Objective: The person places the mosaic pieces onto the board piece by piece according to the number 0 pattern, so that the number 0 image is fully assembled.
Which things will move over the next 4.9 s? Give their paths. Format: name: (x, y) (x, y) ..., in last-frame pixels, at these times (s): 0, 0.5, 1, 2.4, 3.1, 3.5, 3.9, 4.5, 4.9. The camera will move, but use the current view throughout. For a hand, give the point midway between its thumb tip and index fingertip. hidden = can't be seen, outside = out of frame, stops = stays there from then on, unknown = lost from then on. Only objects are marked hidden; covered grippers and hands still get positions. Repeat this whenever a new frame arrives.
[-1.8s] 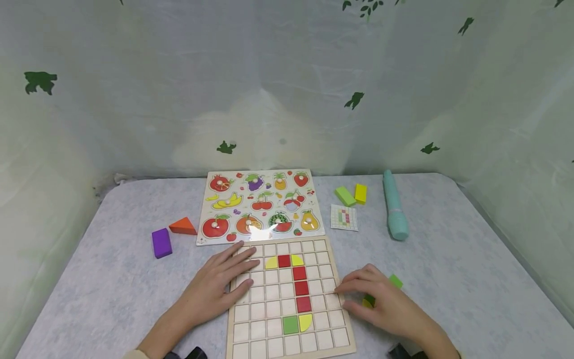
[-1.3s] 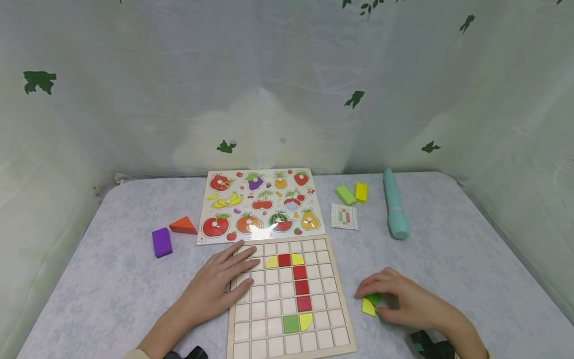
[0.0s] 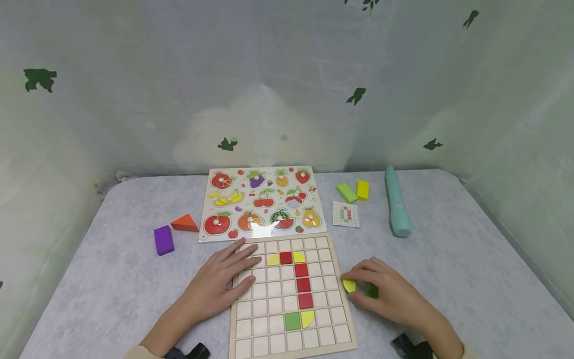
yellow quarter-circle mosaic piece: (349, 285) (301, 302) (276, 321) stops
green square mosaic piece: (372, 292) (372, 292) (372, 292) hidden (371, 288) (364, 278) (357, 272) (348, 270) (329, 275)
right hand: (335, 288) (288, 306) (262, 326) (325, 289) (359, 282) (352, 279) (347, 272) (337, 271) (318, 276)

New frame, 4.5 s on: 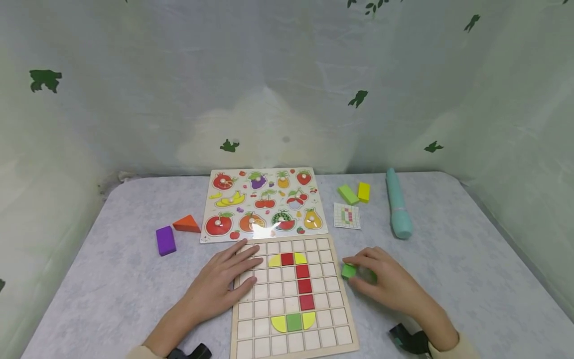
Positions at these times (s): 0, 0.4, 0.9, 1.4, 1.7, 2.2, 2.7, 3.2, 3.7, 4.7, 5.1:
green square mosaic piece: (349, 271) (330, 276) (295, 291) (278, 308) stops
green square mosaic piece: (378, 277) (378, 277) (378, 277) (378, 277) (378, 277) (378, 277) (378, 277) (378, 277) (378, 275) (338, 267) (305, 272)
right hand: (338, 273) (319, 277) (285, 292) (269, 311) (267, 310) (275, 306) (315, 291) (353, 274) (368, 276) (326, 270) (294, 275)

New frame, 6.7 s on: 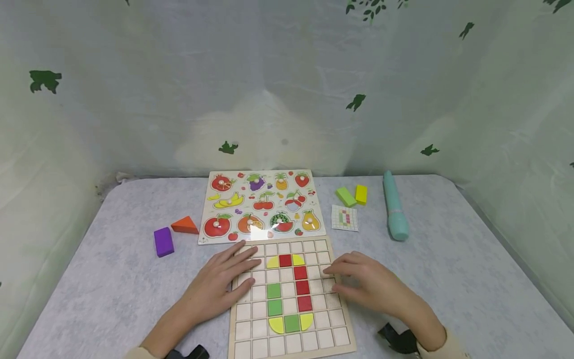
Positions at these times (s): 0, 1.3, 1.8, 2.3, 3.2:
green square mosaic piece: hidden (384, 279) (349, 267) (313, 263) hidden
right hand: (319, 283) (370, 278) (337, 268) (300, 266) unknown

